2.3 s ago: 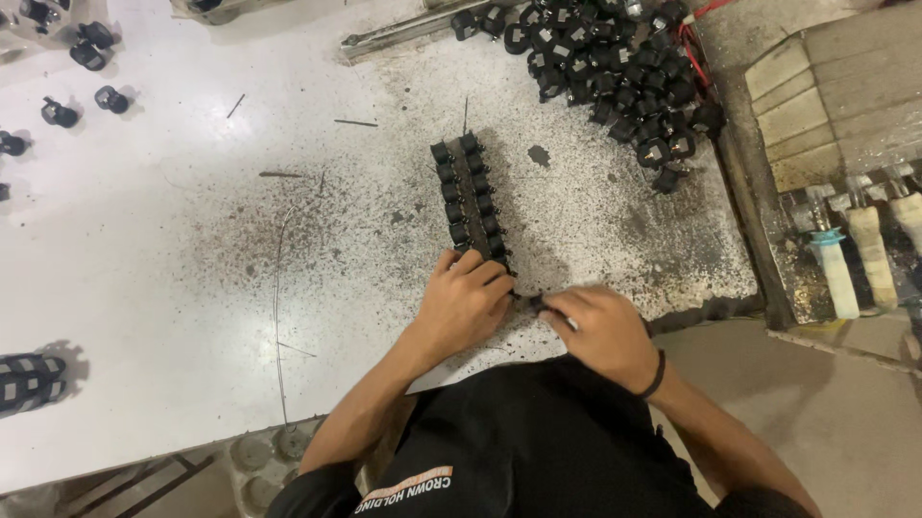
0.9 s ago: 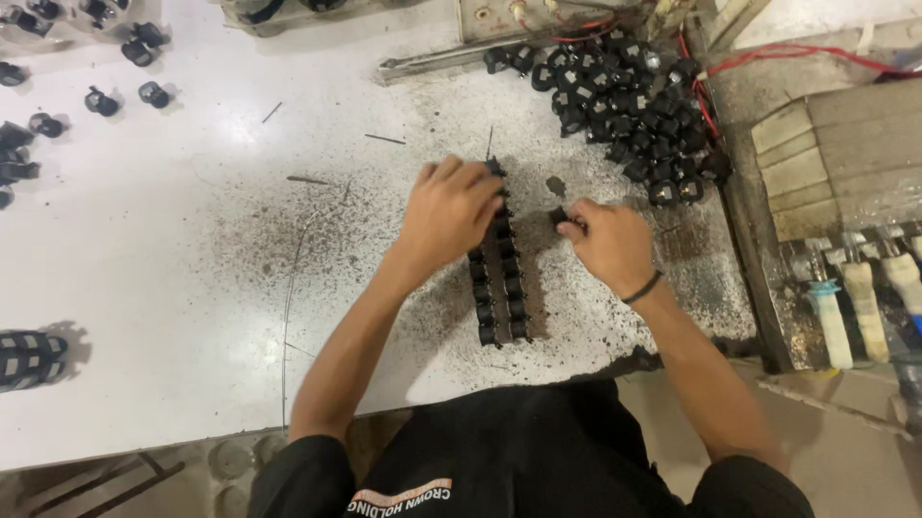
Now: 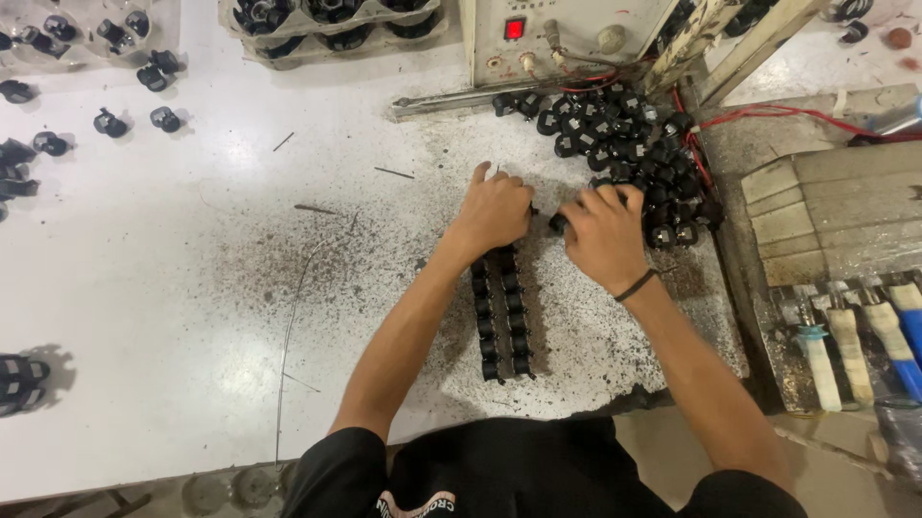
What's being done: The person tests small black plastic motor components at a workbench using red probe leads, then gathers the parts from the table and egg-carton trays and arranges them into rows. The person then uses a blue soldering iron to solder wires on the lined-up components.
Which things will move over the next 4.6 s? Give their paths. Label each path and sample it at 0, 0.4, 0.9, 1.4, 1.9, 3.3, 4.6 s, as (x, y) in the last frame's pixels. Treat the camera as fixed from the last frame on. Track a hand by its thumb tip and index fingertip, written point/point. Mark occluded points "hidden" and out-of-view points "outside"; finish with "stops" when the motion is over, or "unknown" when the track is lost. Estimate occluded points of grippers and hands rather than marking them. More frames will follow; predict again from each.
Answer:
black plastic motor component: (534, 219) (522, 201) hidden hidden hidden hidden hidden
black plastic motor component: (559, 223) (546, 230) (531, 219) hidden hidden hidden hidden
black plastic motor component: hidden hidden hidden (559, 195) (535, 239) hidden hidden
black plastic motor component: hidden hidden hidden hidden hidden (585, 258) (536, 278)
left hand: (519, 213)/(522, 204) (517, 197)/(521, 180) (522, 204)/(525, 199) (526, 226)/(538, 202) (527, 225)/(542, 205) (534, 259)/(546, 202) (529, 269)/(541, 206)
right hand: (577, 225)/(565, 212) (547, 245)/(547, 218) (543, 226)/(549, 231) (568, 203)/(563, 192) (556, 235)/(558, 232) (582, 269)/(586, 264) (542, 297)/(542, 291)

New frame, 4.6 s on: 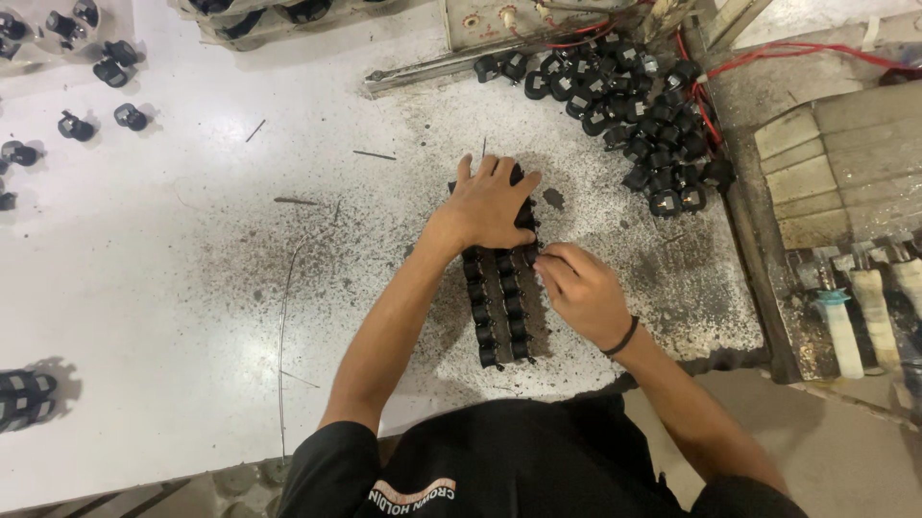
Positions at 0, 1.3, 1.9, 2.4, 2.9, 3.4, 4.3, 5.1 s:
black plastic motor component: hidden (572, 272) (551, 313) (548, 305) stops
black plastic motor component: hidden hidden hidden (657, 188) (617, 251) (548, 326) stops
black plastic motor component: hidden hidden hidden hidden hidden hidden (583, 341) (554, 348)
left hand: (527, 243)/(536, 175) (520, 267)/(527, 258) (530, 288)/(531, 279) (529, 294)/(531, 287) (533, 311)/(538, 302) (528, 312)/(533, 306) outside outside
right hand: (540, 273)/(540, 266) (558, 263)/(563, 261) (552, 321)/(558, 316) (653, 207)/(639, 197) (621, 271)/(616, 253) (546, 334)/(557, 332) (592, 342)/(588, 328) (558, 357)/(565, 351)

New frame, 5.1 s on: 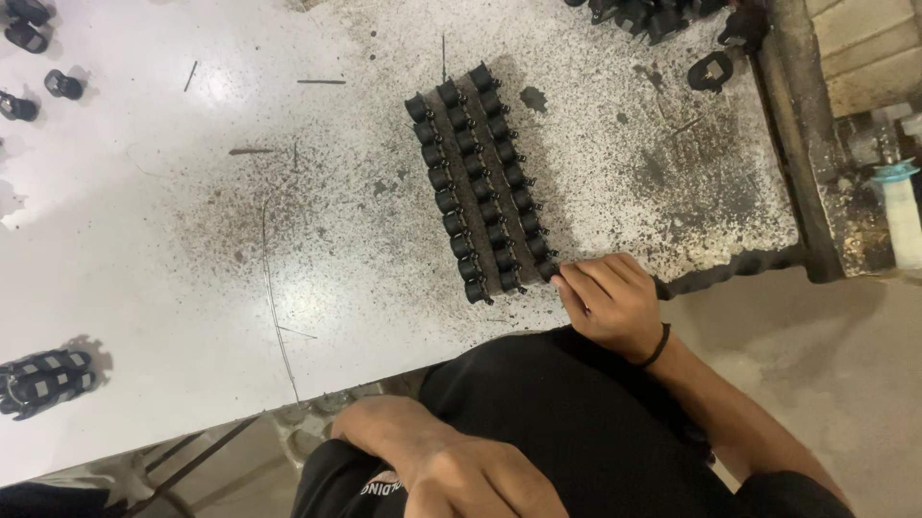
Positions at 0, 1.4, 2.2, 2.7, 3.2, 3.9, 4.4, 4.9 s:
black plastic motor component: (709, 72) (709, 72) (523, 56) hidden hidden hidden hidden hidden
black plastic motor component: hidden hidden (545, 116) (530, 89) hidden hidden hidden hidden
black plastic motor component: hidden hidden hidden (604, 3) (540, 105) hidden hidden hidden
black plastic motor component: hidden hidden hidden hidden hidden hidden (619, 98) (564, 147)
left hand: (505, 459)/(522, 467) outside (520, 62)/(529, 24) (529, 87)/(536, 44) (527, 94)/(543, 59) (534, 120)/(550, 57) (536, 118)/(551, 49) (533, 118)/(544, 57)
right hand: (558, 276)/(565, 270) (578, 0)/outside (555, 125)/(563, 116) (594, 33)/(616, 4) (551, 123)/(554, 105) (553, 151)/(564, 147) (646, 94)/(631, 75) (563, 140)/(568, 129)

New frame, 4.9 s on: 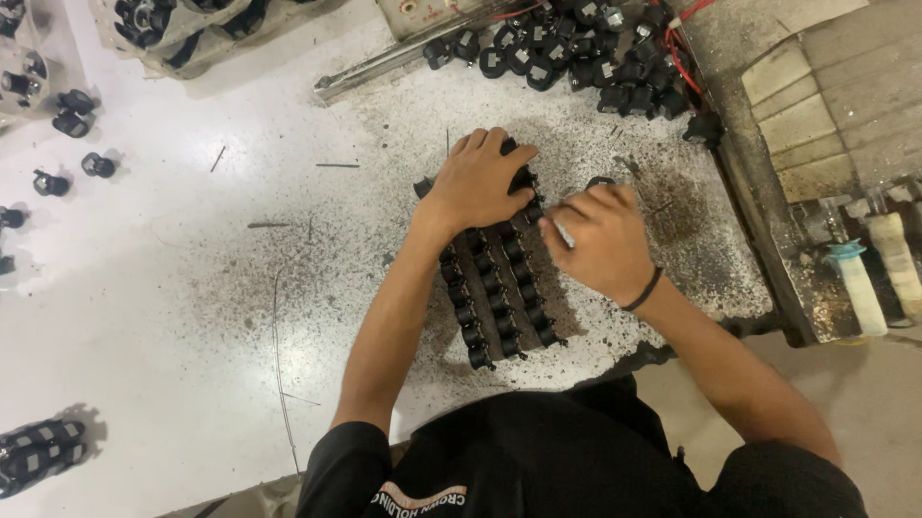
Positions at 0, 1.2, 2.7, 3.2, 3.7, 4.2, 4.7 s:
black plastic motor component: (556, 224) (552, 251) (558, 254) (555, 241) stops
black plastic motor component: hidden hidden hidden (620, 158) (611, 195) (559, 281) hidden
left hand: (527, 197)/(535, 148) (535, 220)/(531, 152) (537, 247)/(539, 156) (539, 245)/(534, 160) (544, 264)/(544, 256) (544, 268)/(546, 260) (555, 292)/(558, 279)
right hand: (555, 218)/(559, 209) (556, 266)/(564, 248) (562, 262)/(567, 260) (625, 148)/(624, 143) (613, 203)/(611, 177) (566, 295)/(577, 295) (628, 209)/(634, 192)

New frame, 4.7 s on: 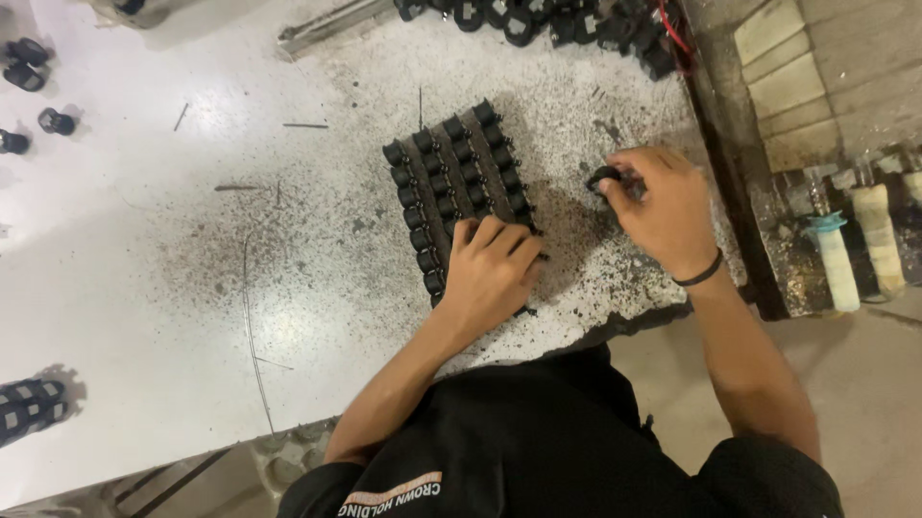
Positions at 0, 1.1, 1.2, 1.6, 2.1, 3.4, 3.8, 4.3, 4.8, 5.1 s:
black plastic motor component: (605, 181) (556, 288) (537, 290) (536, 271) stops
black plastic motor component: hidden hidden hidden (666, 55) (582, 279) (545, 291) stops
black plastic motor component: hidden hidden hidden hidden hidden (577, 102) (550, 104) (519, 88) hidden hidden
black plastic motor component: hidden hidden hidden hidden hidden hidden hidden (561, 39) (531, 123) hidden
left hand: (531, 261)/(533, 247) (526, 258)/(529, 250) (526, 259)/(528, 251) (518, 268)/(523, 256) (517, 329)/(517, 309) (487, 109)/(486, 86) (495, 119)/(497, 102) (512, 96)/(519, 77) (523, 106)/(533, 88) (527, 129)/(544, 101)
right hand: (610, 175)/(617, 157) (560, 292)/(565, 283) (548, 294)/(554, 289) (642, 80)/(666, 61) (575, 291)/(581, 262) (576, 105)/(585, 83) (563, 107)/(556, 91) (574, 63)/(563, 44) (575, 80)/(582, 74) (581, 126)/(585, 121)

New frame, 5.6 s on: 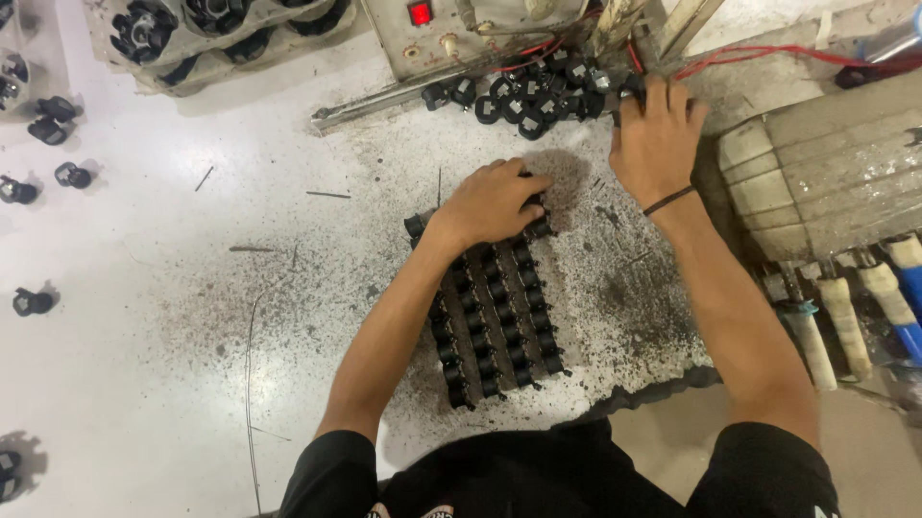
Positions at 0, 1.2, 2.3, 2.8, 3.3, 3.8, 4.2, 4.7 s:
black plastic motor component: hidden (636, 150) (557, 276) (554, 269) (554, 269) (554, 269) (554, 269) hidden
black plastic motor component: hidden hidden hidden hidden hidden (580, 109) (613, 159) (605, 249)
red probe leads: (677, 75) (677, 75) (677, 75) (656, 98) (660, 53) stops
left hand: (539, 218)/(550, 181) (546, 238)/(556, 187) (548, 256)/(544, 193) (550, 253)/(548, 190) (552, 254)/(547, 189) (550, 253)/(547, 191) (548, 252)/(545, 188) (544, 277)/(554, 174)
right hand: (619, 133)/(626, 108) (630, 167)/(640, 153) (565, 288)/(566, 275) (651, 172)/(654, 138) (608, 125)/(630, 82) (566, 131)/(582, 87) (606, 161)/(611, 155) (596, 258)/(614, 234)

